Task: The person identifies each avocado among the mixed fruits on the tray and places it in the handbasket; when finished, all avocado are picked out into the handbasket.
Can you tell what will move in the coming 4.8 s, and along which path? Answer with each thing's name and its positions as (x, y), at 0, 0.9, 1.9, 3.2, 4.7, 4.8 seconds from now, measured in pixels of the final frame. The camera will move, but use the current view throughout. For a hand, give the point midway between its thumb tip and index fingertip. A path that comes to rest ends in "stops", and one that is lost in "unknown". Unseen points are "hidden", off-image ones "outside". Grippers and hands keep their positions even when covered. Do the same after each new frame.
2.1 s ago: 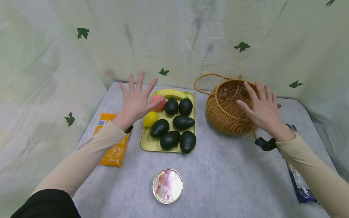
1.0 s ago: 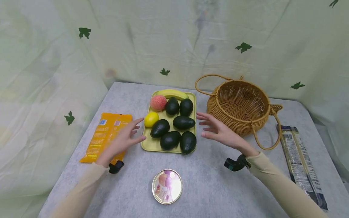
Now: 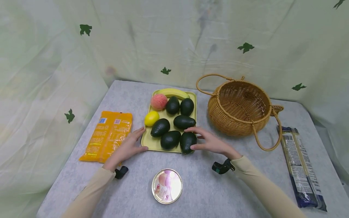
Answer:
dark green avocado: (188, 142) (187, 143) (202, 118) (235, 93) hidden (231, 104)
right hand: (182, 139) (181, 141) (197, 116) (229, 89) (204, 103) (198, 108)

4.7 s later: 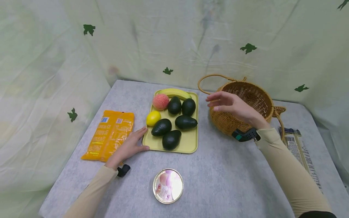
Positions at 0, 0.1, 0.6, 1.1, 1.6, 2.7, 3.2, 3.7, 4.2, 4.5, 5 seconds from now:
dark green avocado: (172, 139) (172, 139) (172, 139) (172, 139) (171, 139) (180, 135) (195, 122) (223, 101) (248, 94) (258, 98) (253, 102)
right hand: (206, 104) (200, 108) (180, 130) (174, 136) (168, 138) (173, 135) (189, 122) (220, 100) (244, 92) (254, 94) (247, 98)

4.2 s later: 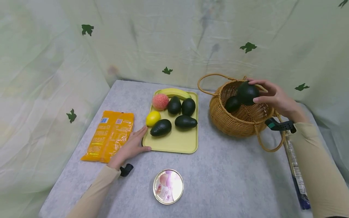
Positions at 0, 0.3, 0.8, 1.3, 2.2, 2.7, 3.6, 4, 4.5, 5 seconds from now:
dark green avocado: (248, 94) (259, 97) (254, 101) (251, 115) stops
right hand: (245, 91) (255, 94) (247, 97) (241, 97) (213, 97) (191, 109) (180, 119) (177, 123) (176, 126) (183, 117)

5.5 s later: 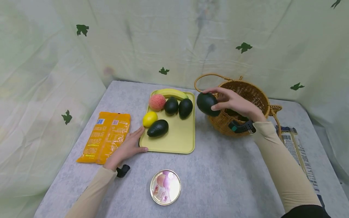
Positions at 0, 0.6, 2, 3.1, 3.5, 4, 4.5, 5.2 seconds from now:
dark green avocado: (208, 104) (238, 96) (238, 108) (235, 106) stops
right hand: (202, 100) (234, 90) (238, 102) (207, 96) (177, 106) (164, 118) (155, 123) (154, 124)

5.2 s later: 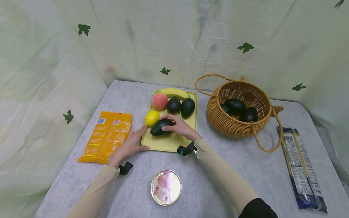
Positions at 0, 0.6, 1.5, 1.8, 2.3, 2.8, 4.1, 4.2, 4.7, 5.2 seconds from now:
dark green avocado: (161, 127) (182, 111) (247, 101) (247, 107) (237, 115) stops
right hand: (155, 124) (178, 106) (244, 94) (242, 100) (239, 103) (226, 97) (180, 100) (180, 102) (180, 105) (179, 105)

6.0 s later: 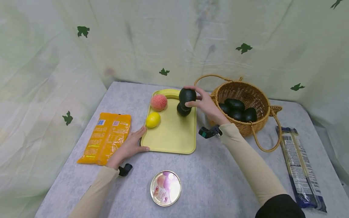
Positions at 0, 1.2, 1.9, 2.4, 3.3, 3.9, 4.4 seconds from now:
dark green avocado: (187, 98) (243, 91) (237, 96) (224, 97) stops
right hand: (180, 95) (237, 87) (232, 89) (229, 92) (194, 94) (178, 99) (177, 102)

